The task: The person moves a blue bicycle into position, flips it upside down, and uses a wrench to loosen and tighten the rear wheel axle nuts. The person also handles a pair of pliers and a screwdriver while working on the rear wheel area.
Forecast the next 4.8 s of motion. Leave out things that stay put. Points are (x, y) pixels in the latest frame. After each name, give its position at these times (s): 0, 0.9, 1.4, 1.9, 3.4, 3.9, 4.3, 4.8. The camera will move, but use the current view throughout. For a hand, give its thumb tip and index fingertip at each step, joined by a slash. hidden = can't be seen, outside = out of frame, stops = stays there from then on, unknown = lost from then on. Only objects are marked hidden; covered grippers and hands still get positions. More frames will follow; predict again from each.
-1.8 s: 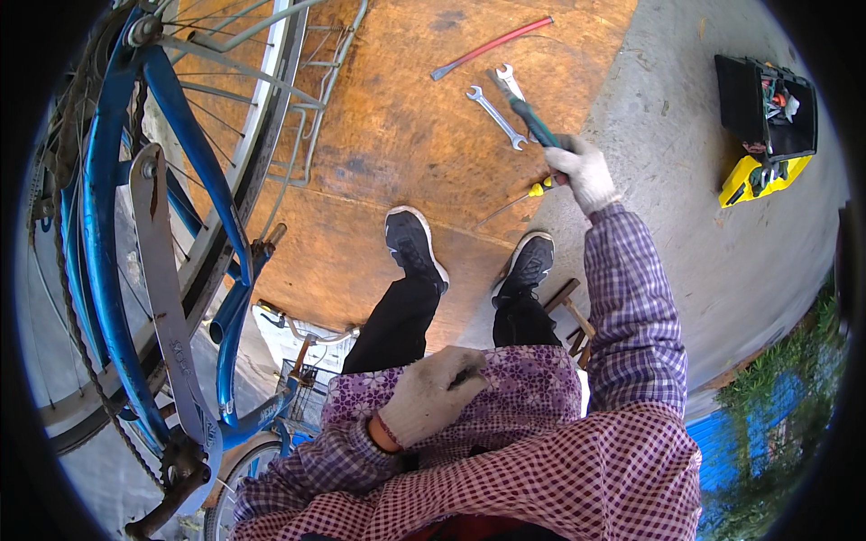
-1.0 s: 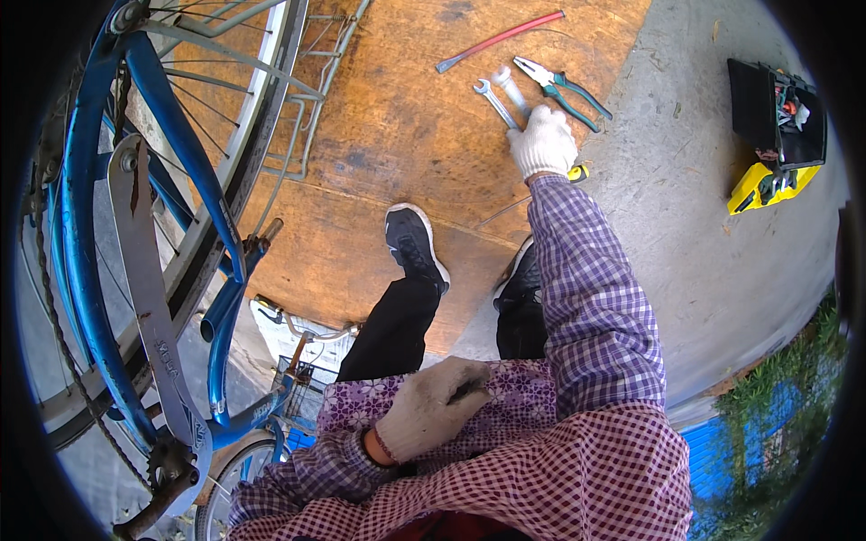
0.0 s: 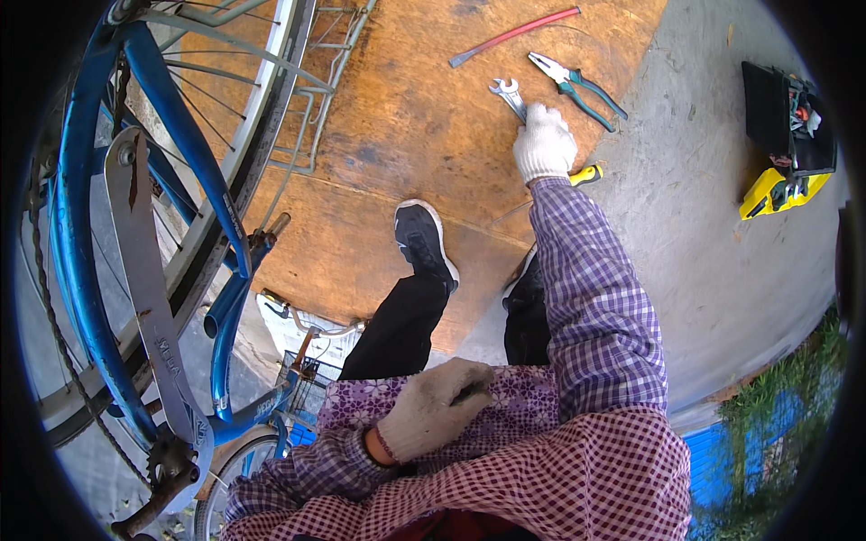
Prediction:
silver open-end wrench: (521, 112) (540, 376) hidden hidden outside outside outside outside
silver open-end wrench: (525, 111) (554, 361) hidden hidden hidden hidden hidden hidden
left hand: (486, 397)/(484, 382) (477, 421)/(463, 381) unknown
right hand: (530, 128)/(533, 118) (522, 347)/(518, 334) outside unknown

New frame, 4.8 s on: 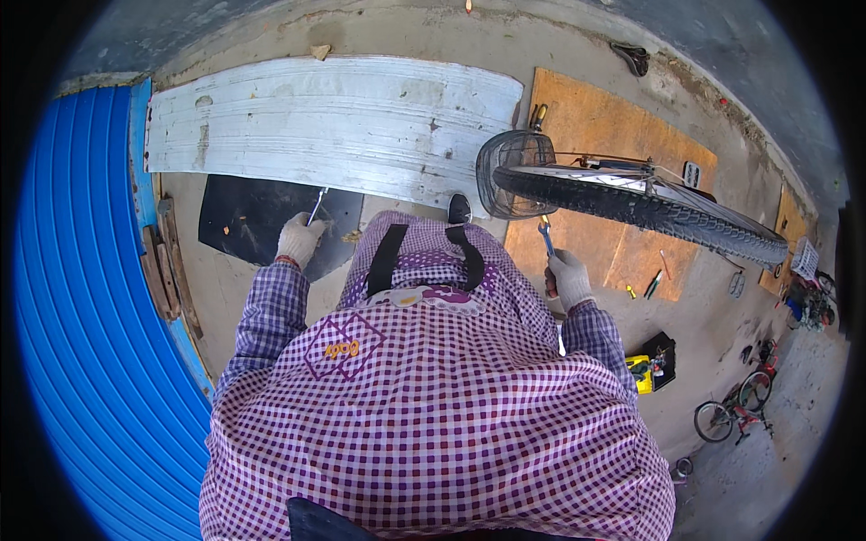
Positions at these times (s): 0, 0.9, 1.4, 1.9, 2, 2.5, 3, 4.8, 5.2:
silver open-end wrench: (314, 211) (297, 200) (352, 147) (380, 104) (387, 95) (392, 83) (393, 78) stops
silver open-end wrench: (549, 246) (560, 228) (533, 153) (519, 128) (518, 120) (526, 114) (519, 106) (521, 97) (523, 98)
left hand: (321, 225)/(317, 230) (299, 211)/(298, 220) (356, 162)/(356, 172) (388, 122)/(392, 119) (390, 109)/(392, 109) (392, 98)/(397, 100) (388, 92)/(395, 93) (394, 88)/(394, 91) (398, 90)/(397, 93)
right hand: (552, 259)/(546, 259) (559, 237)/(553, 235) (536, 170)/(525, 178) (520, 147)/(515, 141) (520, 143)/(515, 135) (517, 133)/(524, 120) (506, 138)/(522, 112) (513, 134)/(520, 110) (521, 124)/(527, 100)

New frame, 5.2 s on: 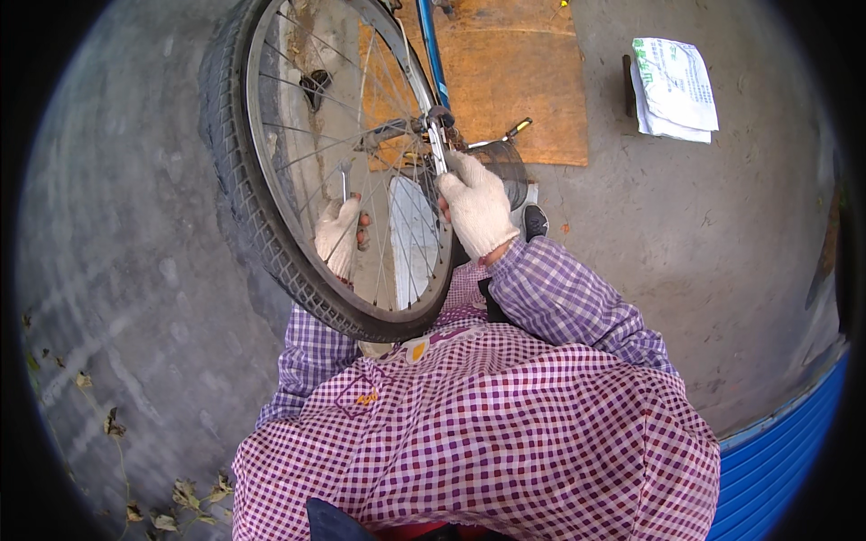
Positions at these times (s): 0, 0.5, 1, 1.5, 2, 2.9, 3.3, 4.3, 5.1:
silver open-end wrench: (345, 191) (343, 192) (346, 192) (342, 134) (343, 126) (345, 111) (337, 134) (356, 178) hidden
silver open-end wrench: (440, 157) (437, 159) (445, 152) (452, 145) (459, 139) (463, 142) (470, 148) (484, 160) (487, 161)
left hand: (356, 200)/(361, 201) (352, 204)/(356, 202) (350, 205)/(357, 208) (353, 146)/(354, 153) (349, 123)/(362, 126) (354, 122)/(363, 131) (342, 152)/(345, 153) (358, 207)/(354, 205) (360, 212)/(357, 199)
right hand: (446, 178)/(447, 156) (442, 181)/(442, 162) (446, 193)/(444, 178) (465, 185)/(462, 172) (452, 164)/(448, 157) (456, 156)/(453, 149) (460, 175)/(454, 178) (491, 178)/(473, 180) (487, 187)/(470, 188)

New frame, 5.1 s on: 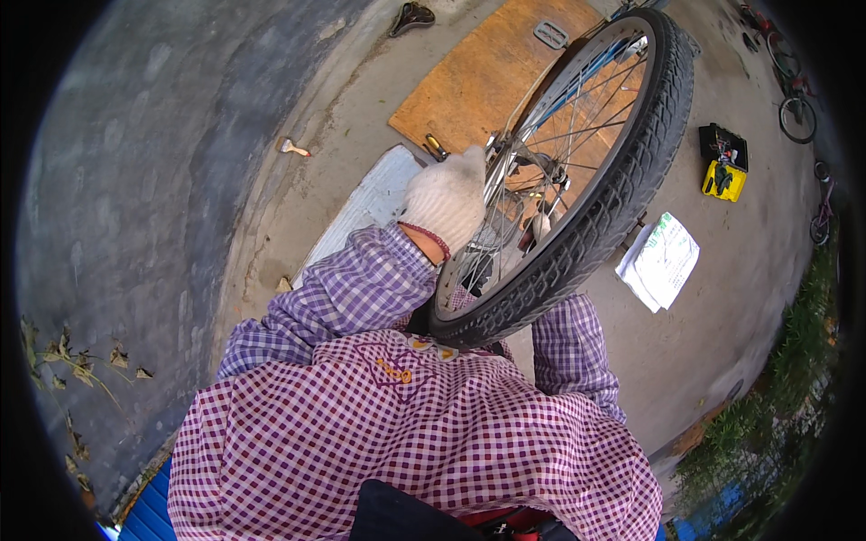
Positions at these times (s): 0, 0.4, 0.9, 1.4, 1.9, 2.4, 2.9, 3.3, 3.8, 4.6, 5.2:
silver open-end wrench: hidden hidden (470, 156) (456, 151) (445, 160) (430, 138) (449, 115) (451, 130) (465, 124) (434, 119) (493, 121)
silver open-end wrench: (556, 200) (556, 200) (556, 200) (553, 200) (551, 198) (550, 197) (549, 195) (549, 193) (547, 194) (549, 191) (534, 195)
left hand: (466, 182)/(468, 168) (468, 180)/(471, 163) (462, 168)/(465, 151) (449, 170)/(449, 148) (446, 172)/(446, 151) (439, 140)/(437, 127) (459, 113)/(447, 109) (466, 128)/(453, 119) (481, 122)/(470, 114) (439, 100)/(437, 104) (474, 169)/(475, 112)
right hand: (543, 220)/(529, 212) (535, 222)/(525, 220) (549, 223)/(533, 223) (543, 218)/(530, 218) (542, 216)/(530, 219) (544, 214)/(531, 214) (550, 219)/(530, 209) (557, 215)/(533, 202) (546, 217)/(532, 205) (539, 203)/(526, 207) (527, 207)/(518, 210)

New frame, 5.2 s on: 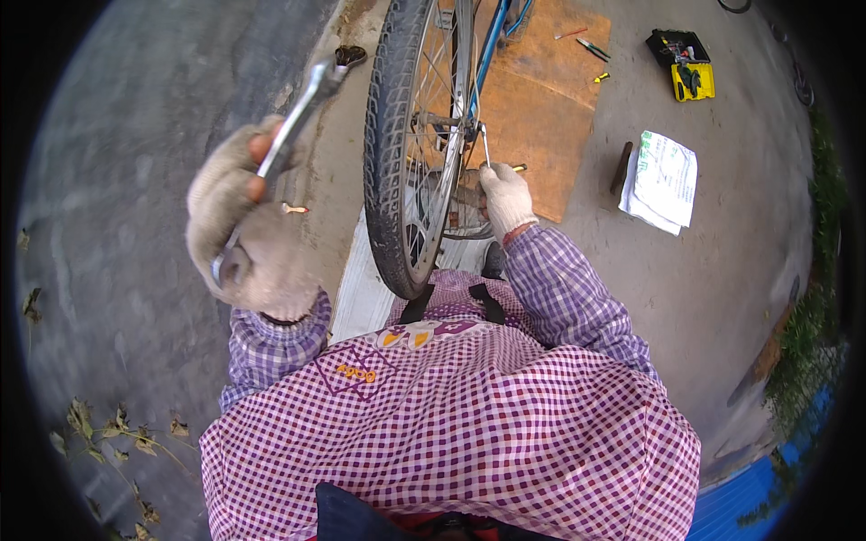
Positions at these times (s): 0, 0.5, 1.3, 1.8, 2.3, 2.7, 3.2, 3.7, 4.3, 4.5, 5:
silver open-end wrench: (275, 160) (479, 220) (470, 257) (515, 138) hidden hidden hidden hidden hidden hidden hidden
silver open-end wrench: (487, 153) (493, 232) (407, 234) (363, 159) (465, 176) (460, 171) (483, 166) (456, 116) (378, 133) (399, 126) (452, 137)
left hand: (266, 221)/(260, 159) (466, 266)/(460, 253) (433, 238)/(451, 233) (368, 173)/(368, 175) (461, 188)/(457, 185) (455, 179)/(453, 179) (476, 175)/(478, 168) (466, 107)/(463, 103) (379, 120)/(377, 130) (398, 118)/(397, 129) (448, 127)/(443, 158)
right hand: (482, 169)/(476, 174) (499, 202)/(469, 221) (447, 240)/(434, 264) (504, 134)/(499, 149) (539, 180)/(526, 185) (532, 179)/(520, 186) (551, 206)/(540, 208) (535, 176)/(519, 179) (455, 123)/(449, 140) (485, 114)/(478, 132) (560, 142)/(547, 153)

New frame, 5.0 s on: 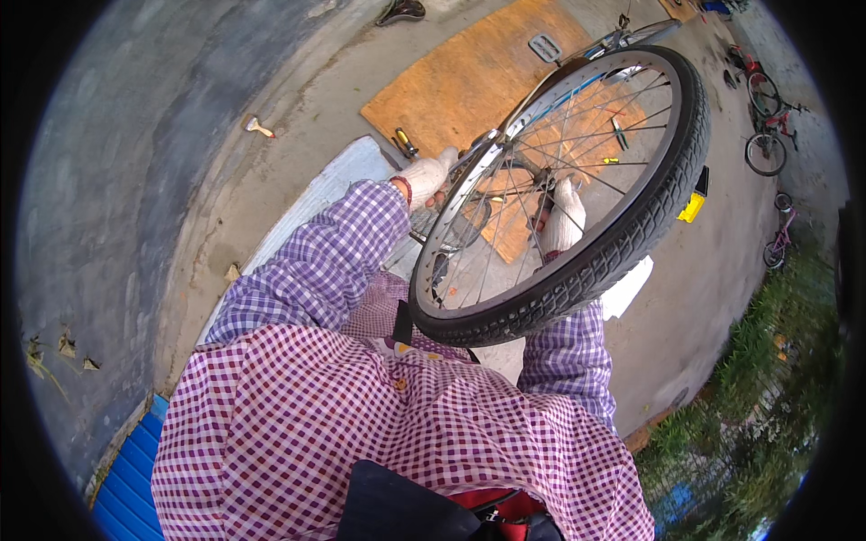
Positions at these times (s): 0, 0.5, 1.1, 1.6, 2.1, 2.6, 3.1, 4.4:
silver open-end wrench: hidden (597, 220) (603, 228) (476, 174) (528, 195) (565, 181) (586, 210) (614, 204)
silver open-end wrench: (459, 160) (497, 178) (546, 177) (386, 113) (416, 148) (448, 150) (511, 166) (557, 141)
left hand: (456, 150)/(446, 181) (496, 173)/(483, 208) (555, 195)/(545, 172) (401, 92)/(395, 109) (418, 138)/(415, 147) (447, 149)/(438, 179) (534, 185)/(521, 169) (563, 155)/(550, 154)
right hand: (571, 181)/(555, 189) (587, 208)/(584, 217) (589, 214)/(587, 221) (456, 173)/(462, 183) (504, 189)/(508, 200) (546, 176)/(550, 184) (580, 211)/(575, 217) (609, 201)/(602, 211)

